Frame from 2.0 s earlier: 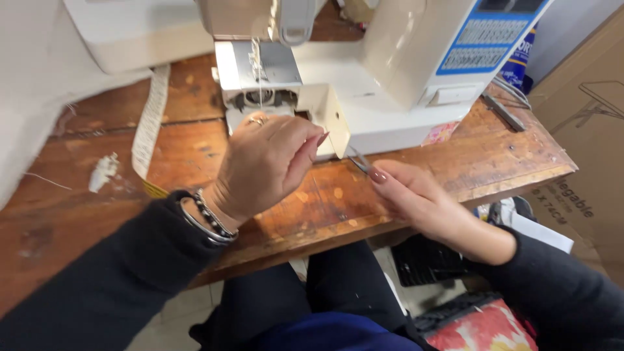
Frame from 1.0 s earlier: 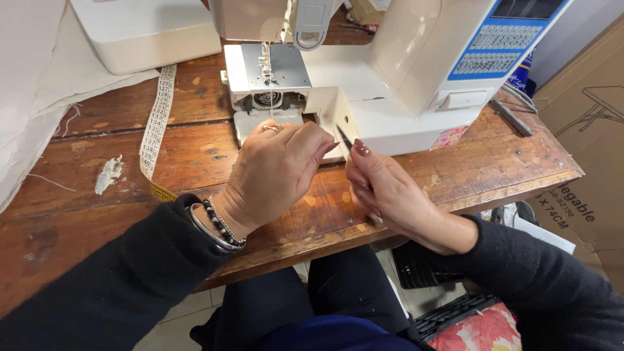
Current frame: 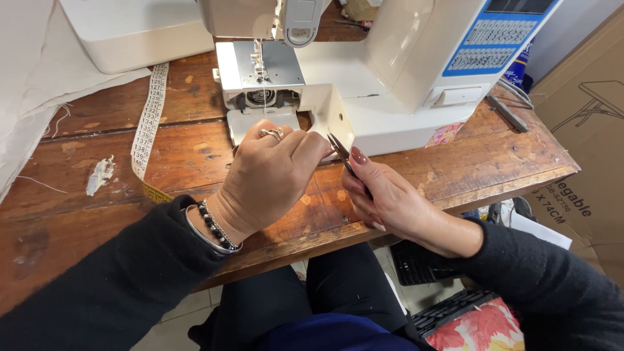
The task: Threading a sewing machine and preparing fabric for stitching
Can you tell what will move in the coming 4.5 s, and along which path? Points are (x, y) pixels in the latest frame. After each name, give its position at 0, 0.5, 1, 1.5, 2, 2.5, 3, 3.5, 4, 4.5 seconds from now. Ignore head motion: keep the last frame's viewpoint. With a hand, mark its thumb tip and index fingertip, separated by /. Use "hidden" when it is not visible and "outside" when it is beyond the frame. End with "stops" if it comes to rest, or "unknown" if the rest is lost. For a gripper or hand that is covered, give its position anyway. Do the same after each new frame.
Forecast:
blue-handled thread snips: (350, 166) (350, 166) (354, 158) (378, 174) (513, 120) (499, 131) stops
white sewing thread: (265, 107) (266, 109) (267, 108) (267, 107) (248, 48) (251, 53) (248, 50) stops
left hand: (310, 136)/(308, 158) (308, 135)/(310, 158) (310, 135)/(314, 158) (323, 136)/(308, 162) (233, 62)/(220, 78) (250, 69)/(241, 90) (240, 75)/(243, 100) (237, 82)/(247, 102) (227, 78)/(244, 105) (236, 70)/(246, 105)
right hand: (357, 146)/(360, 193) (355, 149)/(360, 195) (360, 150)/(371, 200) (387, 176)/(394, 210) (509, 125)/(524, 131) (343, 36)/(321, 42) (297, 4)/(283, 22) (292, 27)/(283, 33) (288, 40)/(279, 38) (291, 43)/(281, 43)

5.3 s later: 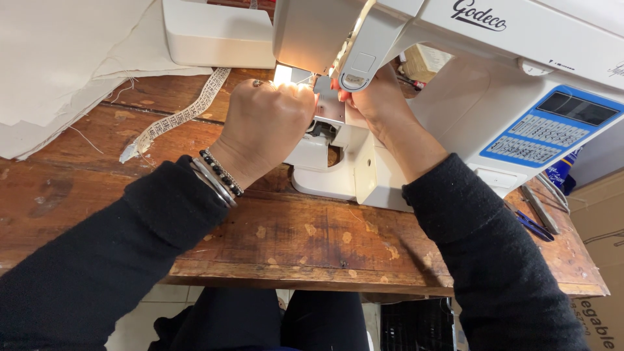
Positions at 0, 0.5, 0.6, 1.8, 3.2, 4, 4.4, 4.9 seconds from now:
left hand: (287, 94)/(287, 126) (297, 94)/(285, 124) (290, 95)/(282, 129) (308, 98)/(289, 118) (297, 96)/(290, 120) (292, 96)/(289, 119) (302, 95)/(291, 118) (300, 96)/(291, 116)
right hand: (348, 87)/(337, 79) (324, 87)/(324, 88) (317, 89)/(318, 87) (323, 77)/(334, 82) (321, 78)/(329, 82) stops

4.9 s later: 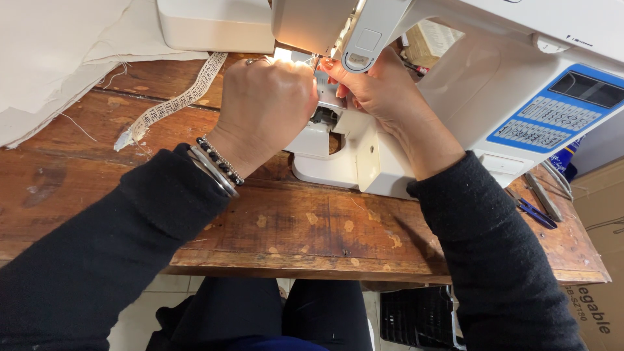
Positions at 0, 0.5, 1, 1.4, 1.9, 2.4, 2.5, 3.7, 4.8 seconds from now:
left hand: (301, 82)/(291, 102) (299, 82)/(290, 101) (300, 84)/(287, 105) (283, 89)/(282, 110) (315, 85)/(282, 109) (297, 82)/(284, 104) (296, 82)/(280, 101) (298, 84)/(283, 100) (301, 82)/(284, 97)
right hand: (320, 63)/(332, 64) (319, 62)/(330, 63) (318, 62)/(331, 62) (320, 72)/(321, 76) (315, 84)/(316, 97) (320, 72)/(322, 78) (322, 63)/(329, 68) stops

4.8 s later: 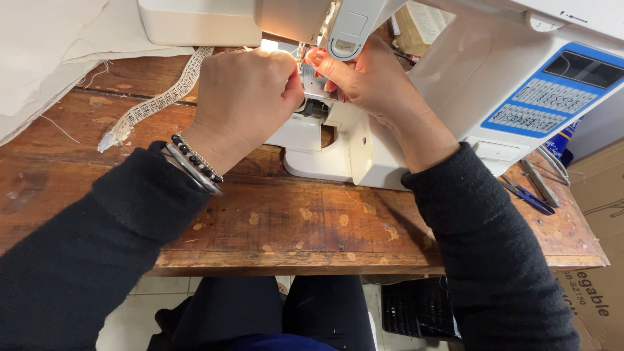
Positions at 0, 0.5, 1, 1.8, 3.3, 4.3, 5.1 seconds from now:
blue-handled thread snips: (528, 198) (528, 198) (528, 198) (530, 204) (350, 180) (359, 186) (371, 181)
white sewing thread: (295, 53) hidden hidden (293, 99) (297, 100) (303, 103) (303, 103)
left hand: (290, 75)/(274, 91) (291, 78)/(283, 95) (338, 128)/(333, 126) (349, 156)/(339, 159) (337, 144)/(327, 167) (344, 150)/(325, 172) (336, 145)/(327, 173)
right hand: (309, 54)/(315, 63) (353, 81)/(330, 74) (530, 194)/(533, 178) (549, 215)/(558, 226) (380, 172)/(389, 219) (383, 176)/(392, 222) (395, 180)/(385, 223)

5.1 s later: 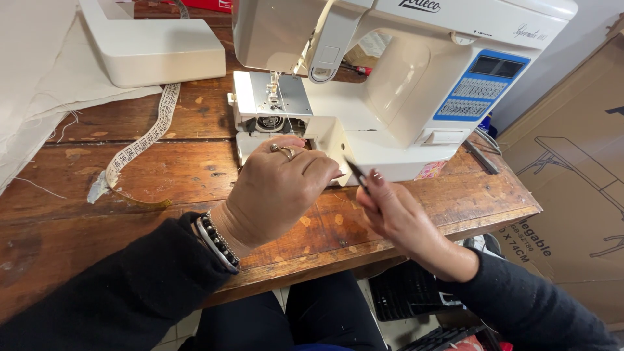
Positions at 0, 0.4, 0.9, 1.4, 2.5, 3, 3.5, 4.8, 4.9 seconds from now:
blue-handled thread snips: (360, 178) (514, 167) (474, 169) (470, 172) stops
white sewing thread: (290, 123) (277, 74) (272, 78) (264, 83) (268, 89) (271, 78) stops
left hand: (324, 154)/(321, 179) (288, 113)/(278, 103) (281, 96)/(260, 105) (260, 100)/(257, 118) (265, 97)/(255, 118) (264, 97)/(260, 112) (267, 101)/(259, 108) stops
right hand: (375, 174)/(373, 213) (532, 173)/(497, 192) (481, 149)/(485, 148) (283, 93)/(281, 94) (281, 89)/(282, 104) (281, 78)/(286, 84) (282, 80)/(282, 86) (286, 79)/(286, 90) (285, 79)/(285, 91)

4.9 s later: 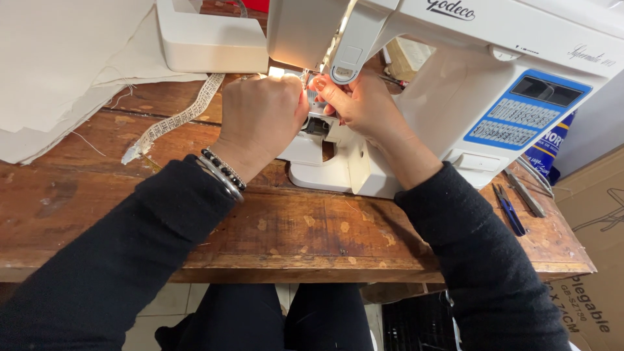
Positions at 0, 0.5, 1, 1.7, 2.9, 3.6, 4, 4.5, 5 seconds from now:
white sewing thread: (303, 79) (306, 79) (308, 80) (329, 79) (305, 113) (295, 75) (317, 92) (308, 80) (308, 86)
left hand: (297, 97)/(286, 106) (299, 95)/(286, 108) (293, 100)/(293, 88) (296, 101)/(292, 80) (294, 143)/(305, 112) (279, 66)/(246, 69) (307, 77)/(307, 53) (306, 74)/(290, 73) (309, 73)/(296, 64)
right hand: (315, 77)/(316, 90) (315, 93)/(310, 88) (312, 80)/(321, 80) (371, 76)/(367, 65) (312, 120)/(315, 121) (332, 74)/(352, 71) (332, 83)/(348, 82) (313, 83)/(344, 89) (316, 87)/(343, 69)

